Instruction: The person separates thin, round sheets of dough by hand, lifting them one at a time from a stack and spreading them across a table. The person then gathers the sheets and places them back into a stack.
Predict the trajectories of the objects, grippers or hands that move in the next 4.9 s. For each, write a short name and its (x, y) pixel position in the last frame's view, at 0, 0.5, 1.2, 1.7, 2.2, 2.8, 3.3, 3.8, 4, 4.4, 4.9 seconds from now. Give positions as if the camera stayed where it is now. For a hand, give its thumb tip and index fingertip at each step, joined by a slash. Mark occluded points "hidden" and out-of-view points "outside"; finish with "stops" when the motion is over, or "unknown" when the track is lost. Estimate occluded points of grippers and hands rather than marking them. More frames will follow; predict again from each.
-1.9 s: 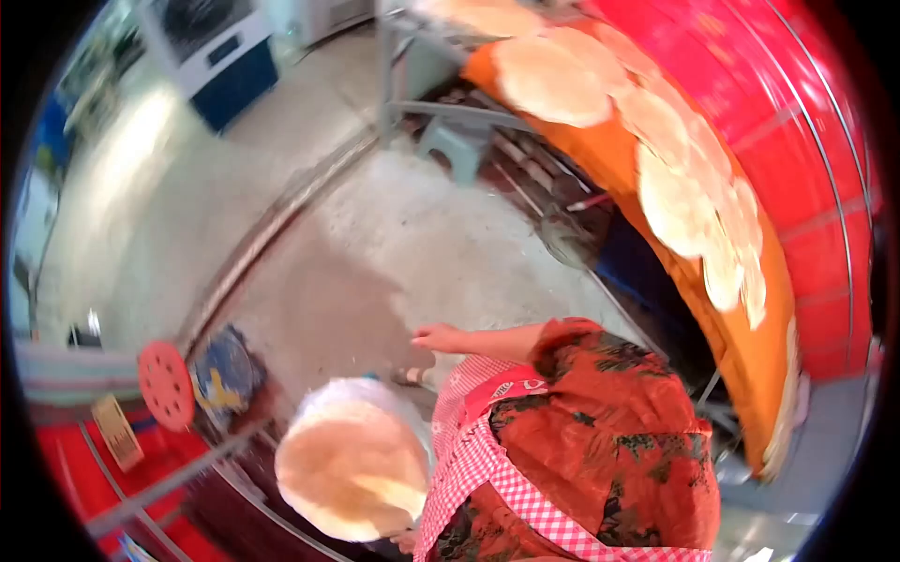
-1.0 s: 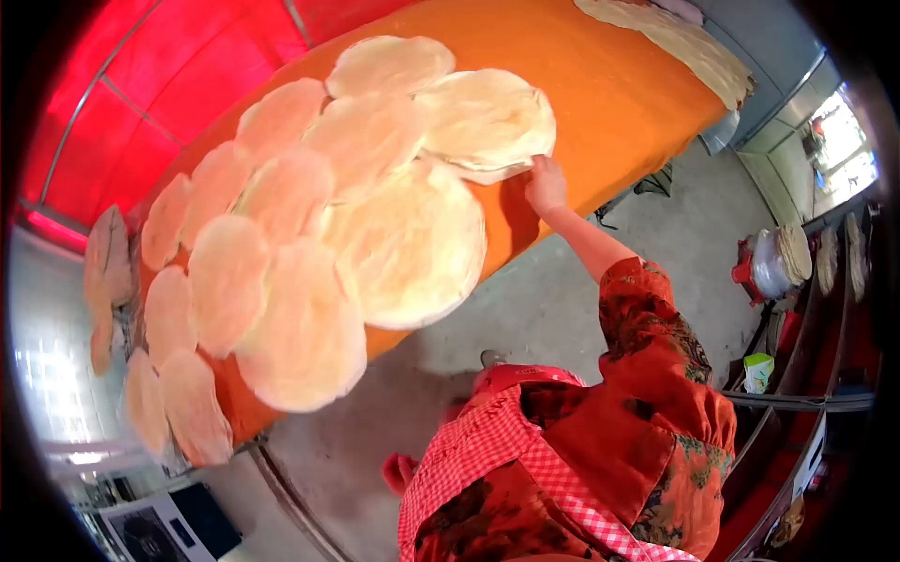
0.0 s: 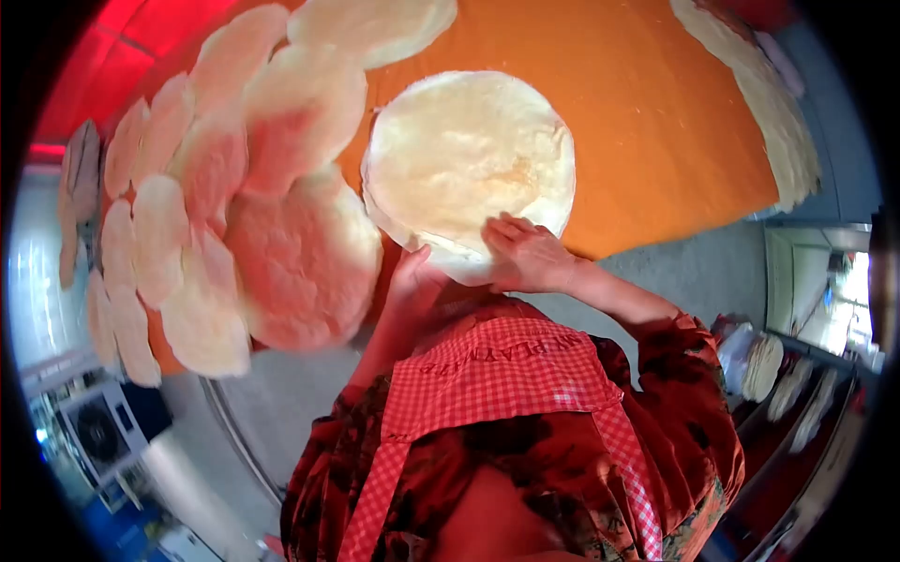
thin round dough sheet: (470, 166) (471, 179) (517, 142) (465, 192) (457, 187) (449, 181) (452, 175) (459, 167) (459, 164) (500, 76) (621, 97)
left hand: (422, 245)/(440, 218) (442, 248)/(437, 220) (444, 240)/(469, 232) (382, 245)/(418, 213) (380, 244)/(414, 215) (433, 270)/(422, 231) (442, 264)/(423, 227) (434, 253)/(427, 230) (434, 240)/(425, 225) (435, 249)/(420, 232) (394, 257)/(419, 225)
right hand: (497, 268)/(490, 230) (473, 244)/(464, 208) (562, 75)/(549, 52) (448, 266)/(435, 234) (463, 249)/(453, 229) (447, 256)/(428, 229) (471, 251)/(462, 229) (473, 243)/(462, 221) (462, 257)/(455, 218) (590, 67)/(584, 72) (487, 263)/(466, 218)

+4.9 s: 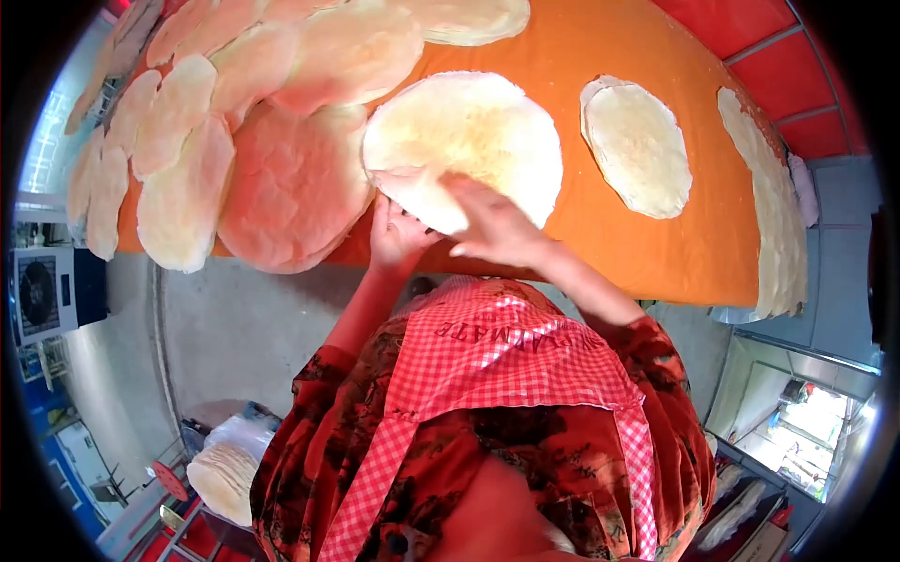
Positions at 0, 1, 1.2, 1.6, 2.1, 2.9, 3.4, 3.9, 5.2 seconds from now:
thin round dough sheet: (464, 152) (462, 153) (469, 146) (600, 40) (605, 46) stops
thin round dough sheet: hidden hidden hidden (463, 155) (518, 109) (637, 190) (596, 176) stops
thin round dough sheet: (461, 18) (461, 18) (461, 18) (461, 18) (461, 18) (461, 18) (459, 4) hidden (201, 113)
left hand: (384, 195)/(417, 177) (409, 193)/(412, 179) (417, 206)/(413, 187) (409, 205)/(403, 191) (386, 153)/(404, 142) (444, 198)/(444, 194) (438, 198)/(442, 188) unknown
right hand: (467, 228)/(463, 180) (442, 204)/(446, 186) (457, 180)/(452, 171) (666, 23)/(673, 22) (516, 134)/(508, 128) (609, 147)/(609, 143) (493, 11)/(488, 14) unknown

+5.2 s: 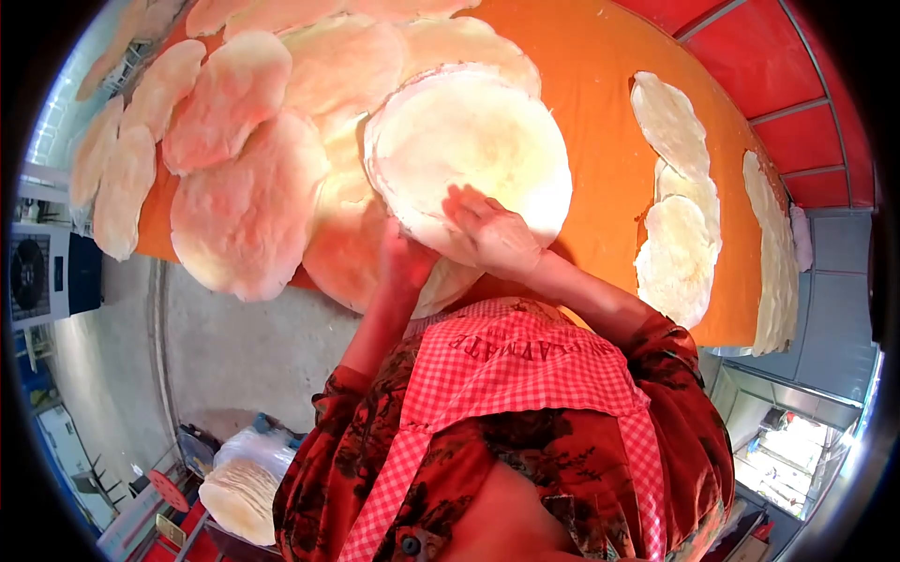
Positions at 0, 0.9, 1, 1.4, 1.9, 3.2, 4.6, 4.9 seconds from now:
thin round dough sheet: (468, 162) (604, 40) (608, 51) (599, 54) stops
thin round dough sheet: hidden (464, 166) (462, 166) (468, 151) (505, 92) (657, 129) stops
thin round dough sheet: hidden hidden hidden hidden (460, 172) (462, 154) (537, 107) (627, 223)
left hand: (399, 206)/(427, 189) (402, 225)/(413, 206) (393, 225)/(412, 204) (430, 204)/(427, 190) (422, 212)/(414, 194) (407, 202)/(416, 197) (366, 187)/(374, 173) (330, 184)/(338, 176)
right hand: (454, 236)/(455, 205) (680, 55)/(681, 58) (657, 81)/(664, 78) (464, 223)/(462, 189) (523, 63)/(512, 69) (591, 201)/(608, 174) (607, 133)/(597, 132) (691, 279)/(688, 271)

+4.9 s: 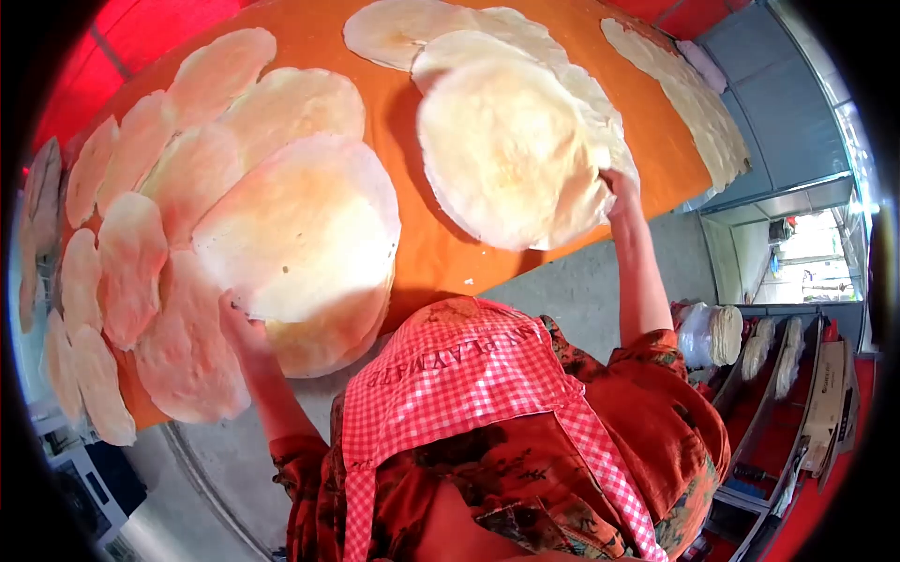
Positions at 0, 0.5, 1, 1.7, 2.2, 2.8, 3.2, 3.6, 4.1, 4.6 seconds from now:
thin round dough sheet: (509, 155) (527, 181) (535, 180) stops
thin round dough sheet: (298, 229) (304, 232) (293, 182) (444, 102) stops
thin round dough sheet: (298, 110) (298, 110) (298, 110) (294, 126) (264, 125) (210, 260) (203, 264) (208, 261) (211, 256) (209, 174)
left hand: (230, 290)/(235, 279) (265, 310)/(249, 287) (232, 214)/(237, 204) (299, 307)/(292, 303) (294, 312)/(289, 307) (181, 327)/(190, 294) (174, 331)/(185, 296) (203, 328)/(205, 304) (200, 323)/(206, 300) (240, 321)/(225, 305)
right hand: (596, 166)/(589, 161) (598, 197)/(601, 189) (300, 192)/(289, 164) (348, 147)/(346, 154) (281, 68)/(286, 69) (232, 337)/(217, 304) (214, 317)/(209, 302) (213, 297)/(211, 291) (218, 276)/(219, 271) (218, 142)/(225, 143)

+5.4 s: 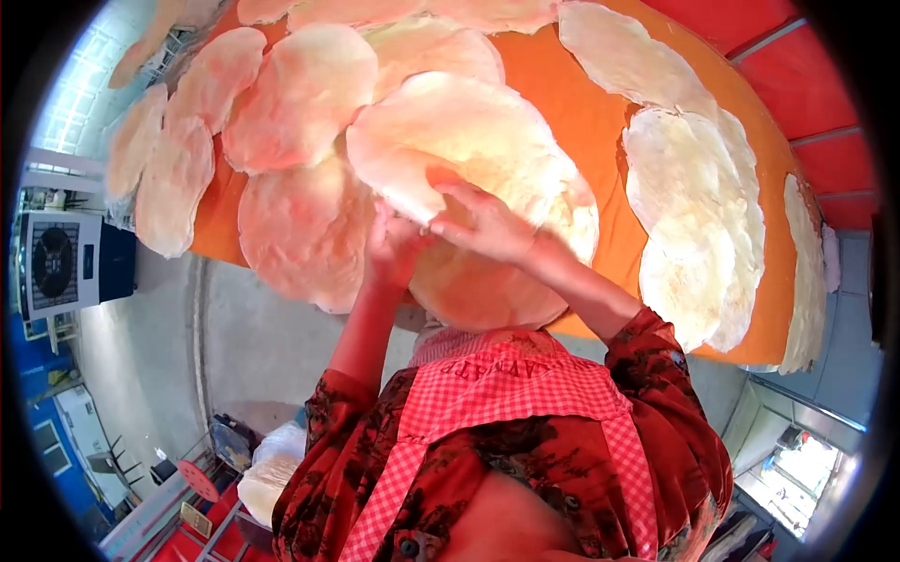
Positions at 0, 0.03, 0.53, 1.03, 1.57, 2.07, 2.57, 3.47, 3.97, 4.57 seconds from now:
thin round dough sheet: (453, 148) (450, 150) (420, 157) (428, 155) (542, 94) (620, 159) (656, 149) (656, 149) (656, 149) hidden
thin round dough sheet: hidden hidden hidden hidden (444, 189) (460, 200) (483, 207) (609, 236) (615, 242) hidden
thin round dough sheet: (506, 274) (506, 274) (506, 274) (506, 274) (506, 274) (506, 274) (506, 274) (506, 274) (483, 216) (467, 16)
left hand: (376, 202)/(410, 181) (376, 202)/(410, 182) (390, 201)/(410, 181) (403, 187)/(404, 172) (373, 198)/(381, 195) (352, 228)/(350, 221) (364, 221)/(373, 206) (470, 318)/(478, 291) (369, 226)/(367, 211) (329, 207)/(345, 193)
right hand: (441, 222)/(441, 185) (442, 220)/(443, 186) (430, 221)/(427, 179) (413, 210)/(423, 178) (597, 69)/(596, 76) (673, 97)/(672, 88) (489, 270)/(489, 236) (582, 318)/(577, 323) (520, 286)/(522, 279) (355, 82)/(362, 48)

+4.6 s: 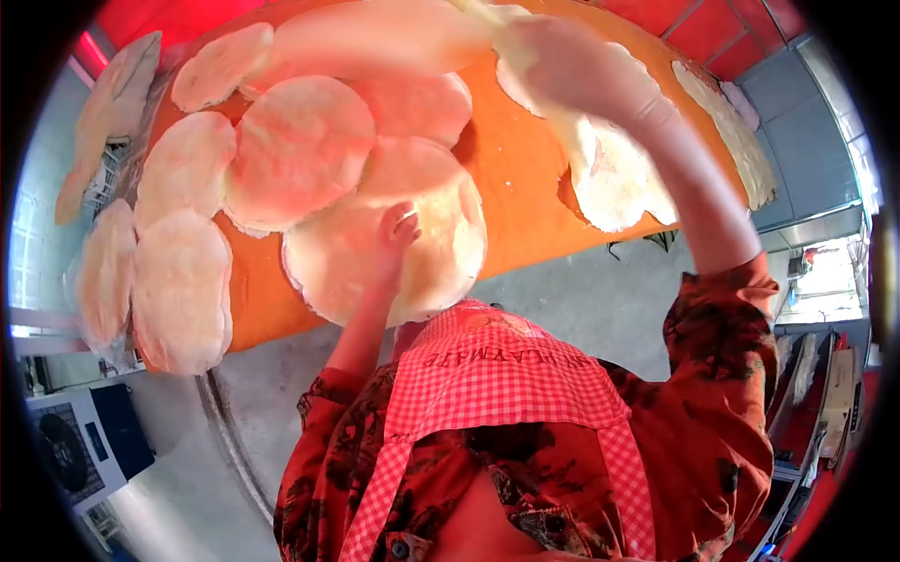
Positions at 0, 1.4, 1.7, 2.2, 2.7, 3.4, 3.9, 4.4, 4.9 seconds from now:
thin round dough sheet: (492, 28) (600, 108) (593, 131) (654, 84) (575, 166) (584, 165) stops
thin round dough sheet: (607, 176) (607, 176) (607, 176) (615, 158) hidden hidden hidden hidden hidden
thin round dough sheet: hidden (403, 198) (403, 198) (403, 198) (403, 198) (397, 199) (390, 195) (409, 135) (482, 48)
thin round dough sheet: hidden hidden hidden hidden hidden hidden hidden (396, 231) (413, 203)
left hand: (407, 217)/(409, 204) (334, 255)/(320, 247) (566, 234)/(572, 216) (566, 171)/(565, 172) (558, 193)/(557, 196) (338, 280)/(320, 276) (339, 280)/(332, 275) (358, 260)/(362, 264) (363, 267)/(360, 262)
right hand: (533, 64)/(513, 45) (694, 144)/(691, 144) (661, 144)/(656, 143) (724, 108)/(713, 100) (639, 205)/(639, 207) (403, 283)/(389, 243) (405, 238)/(396, 229) (444, 118)/(439, 117) (449, 77)/(444, 76)

